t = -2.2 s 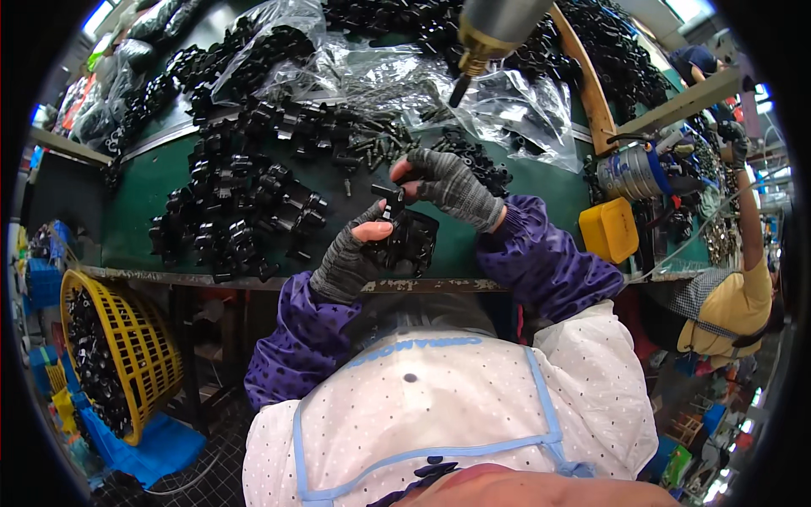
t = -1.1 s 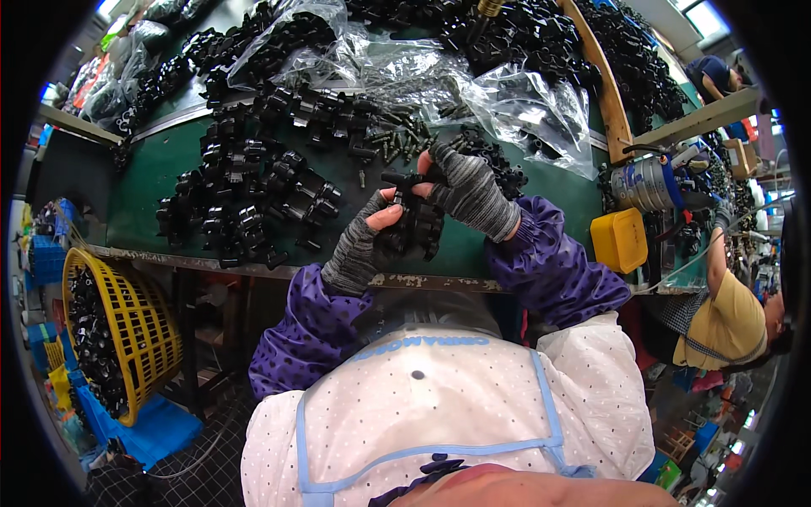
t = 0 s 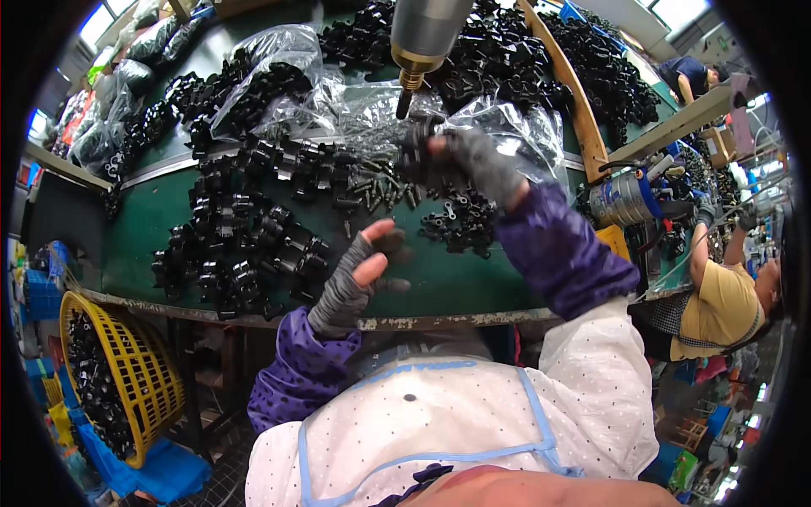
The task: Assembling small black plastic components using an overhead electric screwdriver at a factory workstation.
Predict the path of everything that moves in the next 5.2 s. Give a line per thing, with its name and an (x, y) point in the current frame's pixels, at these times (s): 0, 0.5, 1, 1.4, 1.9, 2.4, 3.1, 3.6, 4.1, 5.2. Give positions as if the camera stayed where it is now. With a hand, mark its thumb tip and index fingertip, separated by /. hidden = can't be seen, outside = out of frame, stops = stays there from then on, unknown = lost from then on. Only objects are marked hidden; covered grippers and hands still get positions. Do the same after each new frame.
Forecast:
silver electric screwdriver: (426, 28) (426, 28) (426, 28) (426, 28) (426, 28) (426, 28) (426, 28) (426, 28) (426, 28) (462, 81)
black plastic clamp assembly: (417, 150) (386, 102) (382, 94) hidden hidden hidden hidden hidden hidden hidden
black plastic clamp assembly: (302, 255) (302, 255) (302, 255) (302, 255) (302, 255) (302, 255) (319, 256) (375, 288) (379, 269) (376, 250)
clear plastic bag of small black parts: (520, 137) (520, 137) (520, 137) (520, 137) (512, 139) (517, 131) (505, 158) stops
left hand: (377, 256)/(391, 227) (395, 276)/(396, 249) (392, 278)/(394, 252) (386, 277)/(387, 252) (390, 275)/(391, 252) (391, 272)/(392, 251) (332, 256)/(331, 233) (374, 297)/(388, 249) (383, 282)/(378, 235) (379, 249)/(362, 208)
right hand: (425, 144)/(421, 152) (396, 103)/(403, 90) (384, 90)/(388, 87) (448, 124)/(439, 110) (490, 160)/(490, 146) (507, 139)/(518, 124) (457, 189)/(455, 174) (430, 182)/(432, 170) (395, 262)/(393, 242) (445, 92)/(404, 50)

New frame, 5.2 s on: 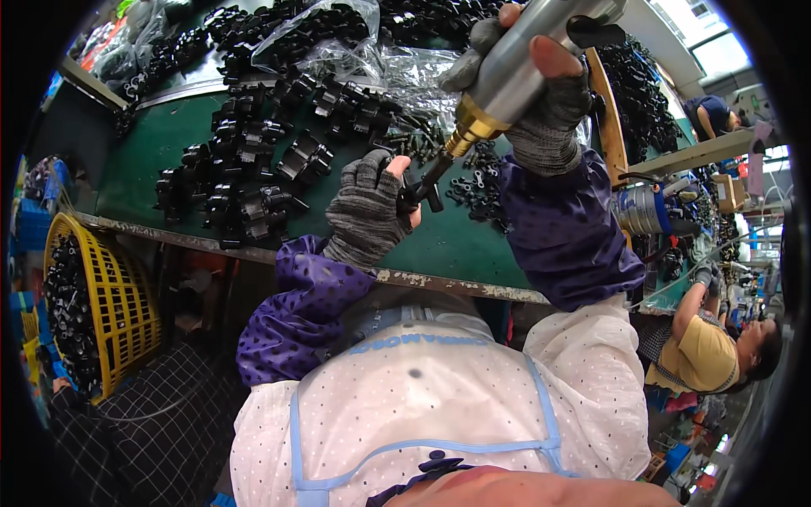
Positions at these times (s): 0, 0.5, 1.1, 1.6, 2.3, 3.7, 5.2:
silver electric screwdriver: (522, 63) (528, 79) (517, 12) stops
black plastic clamp assembly: (408, 199) (424, 197) (407, 213) (406, 215) (402, 211) (406, 230) (413, 226)
left hand: (408, 201)/(404, 155) (420, 204)/(419, 157) (390, 229)/(410, 197) (393, 230)/(413, 202) (393, 233)/(418, 207) (402, 228)/(418, 205) (416, 233)/(425, 199)
right hand: (537, 59)/(500, 16) (558, 72)/(509, 25) (476, 194)/(475, 171) (432, 205)/(429, 191) (422, 205)/(413, 195) (425, 199)/(415, 178) (418, 198)/(419, 176)

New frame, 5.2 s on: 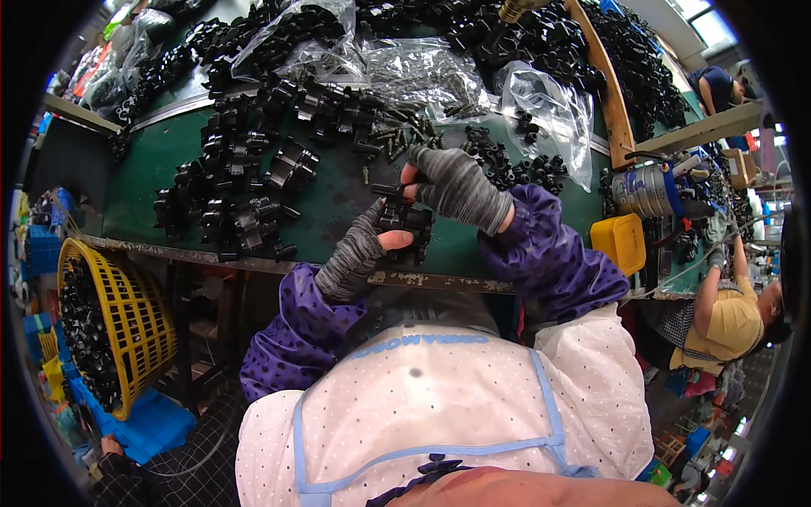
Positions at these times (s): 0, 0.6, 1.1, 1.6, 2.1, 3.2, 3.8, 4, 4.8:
silver electric screwdriver: (517, 8) (517, 8) (517, 8) (517, 8) (517, 8) outside (476, 51) (475, 48) (505, 28)
black plastic clamp assembly: (403, 226) (516, 178) (578, 72) hidden hidden hidden hidden hidden hidden
black plastic clamp assembly: (257, 226) (257, 226) (287, 234) (363, 229) (387, 217) (381, 180) (394, 187) (398, 186) (382, 218)
left hand: (404, 234)/(414, 196) (334, 211)/(323, 172) (278, 223)/(280, 208) (347, 249)/(324, 225) (387, 234)/(385, 181) (386, 193)/(369, 143) (396, 192)/(381, 143) (401, 189)/(390, 140) (377, 234)/(384, 200)
right hand: (407, 196)/(407, 173) (521, 157)/(509, 154) (592, 59)/(586, 58) (417, 159)/(401, 146) (411, 203)/(405, 190) outside (505, 42)/(434, 3) (512, 42)/(423, 2) (448, 152)/(447, 152)

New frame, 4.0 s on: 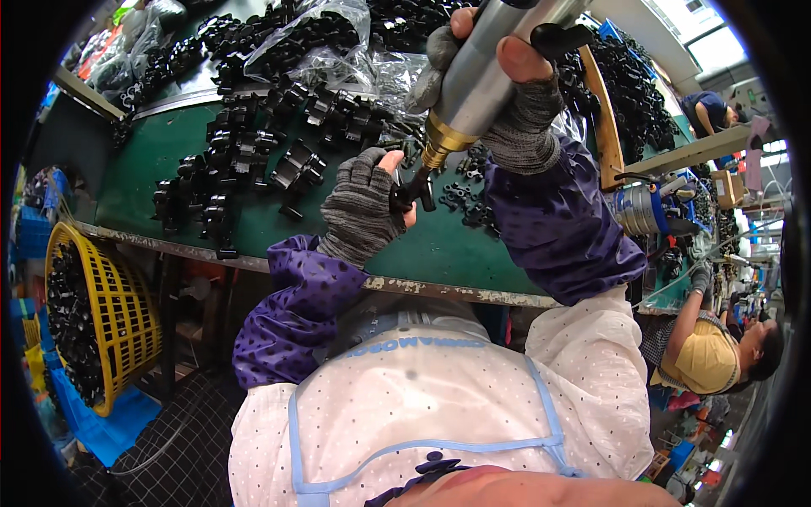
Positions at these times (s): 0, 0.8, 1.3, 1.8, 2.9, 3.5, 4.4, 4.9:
silver electric screwdriver: (488, 70) (520, 54) (542, 45) stops
black plastic clamp assembly: (403, 194) (384, 225) (380, 224) (382, 223) (401, 234) (402, 229) (402, 229) (488, 209)
left hand: (404, 198)/(399, 150) (378, 240)/(388, 208) (378, 241)/(401, 215) (378, 243)/(400, 220) (386, 220)/(396, 194) (396, 229)/(405, 190) (399, 231)/(400, 187) (380, 205)/(375, 161)
right hand: (526, 69)/(448, 23) (450, 165)/(448, 165) (408, 203)/(404, 198) (416, 223)/(398, 205) (437, 199)/(435, 180) (407, 202)/(409, 186) (403, 195)/(407, 178) (492, 188)/(483, 177)

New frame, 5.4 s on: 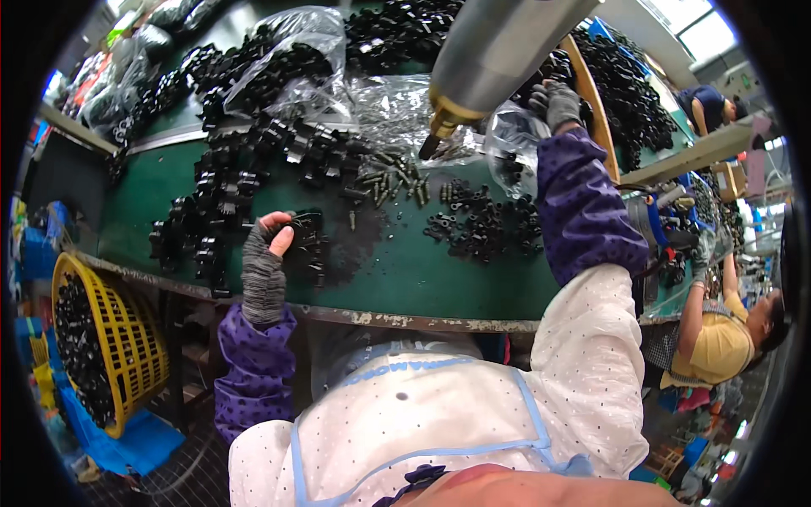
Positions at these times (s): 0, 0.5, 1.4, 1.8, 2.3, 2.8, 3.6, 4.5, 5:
silver electric screwdriver: (497, 48) (497, 48) (497, 48) (492, 34) (442, 102) (529, 25) stops
black plastic clamp assembly: (304, 241) (327, 275) (361, 263) (357, 257) (355, 241) (365, 266) (363, 263) stops
left hand: (293, 235)/(289, 223) (321, 291)/(328, 232) (361, 275)/(358, 224) (356, 262)/(345, 215) (358, 247)/(345, 197) (357, 273)/(362, 228) (357, 282)/(374, 254) (353, 278)/(371, 253) (347, 266)/(354, 234)
right hand: (536, 77)/(536, 78) (378, 221)/(364, 213) (380, 263)/(374, 240) (441, 114)/(467, 46) (408, 120)/(378, 66) (419, 211)/(416, 179) (387, 249)/(381, 234) (387, 255)/(368, 242) (503, 205)/(505, 187)

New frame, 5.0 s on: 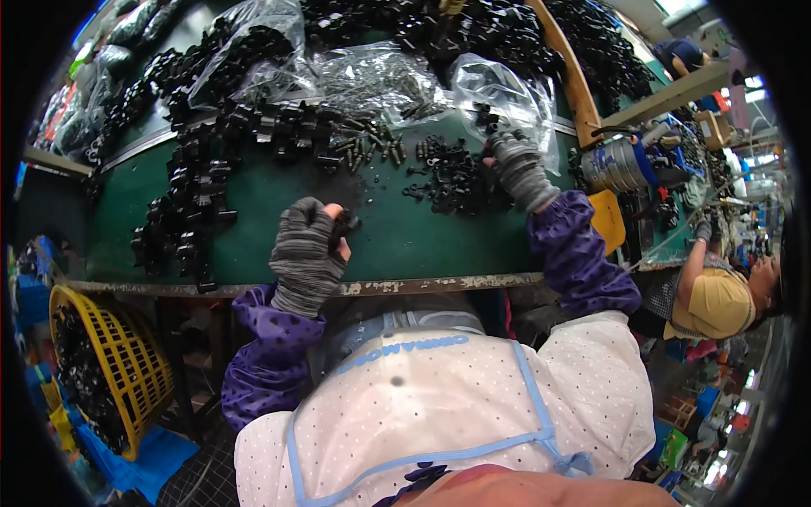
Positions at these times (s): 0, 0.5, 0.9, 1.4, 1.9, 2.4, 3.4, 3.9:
black plastic clamp assembly: (342, 227) (363, 242) (364, 243) (362, 234) (525, 45) hidden hidden hidden
black plastic clamp assembly: (318, 131) (318, 131) (318, 131) (318, 131) (309, 110) (307, 200) (352, 214) (360, 219)
left hand: (332, 234)/(336, 199) (350, 230)/(369, 209) (355, 232)/(370, 211) (356, 224)/(367, 198) (347, 132)/(328, 100) (297, 207)/(286, 184) (348, 230)/(333, 181) (361, 226)/(347, 177)
right hand: (488, 160)/(489, 142) (364, 206)/(349, 190) (359, 211)/(355, 194) (378, 198)/(378, 168) (518, 38)/(511, 37) (475, 55)/(475, 41) (376, 188)/(366, 175) (371, 192)/(371, 160)

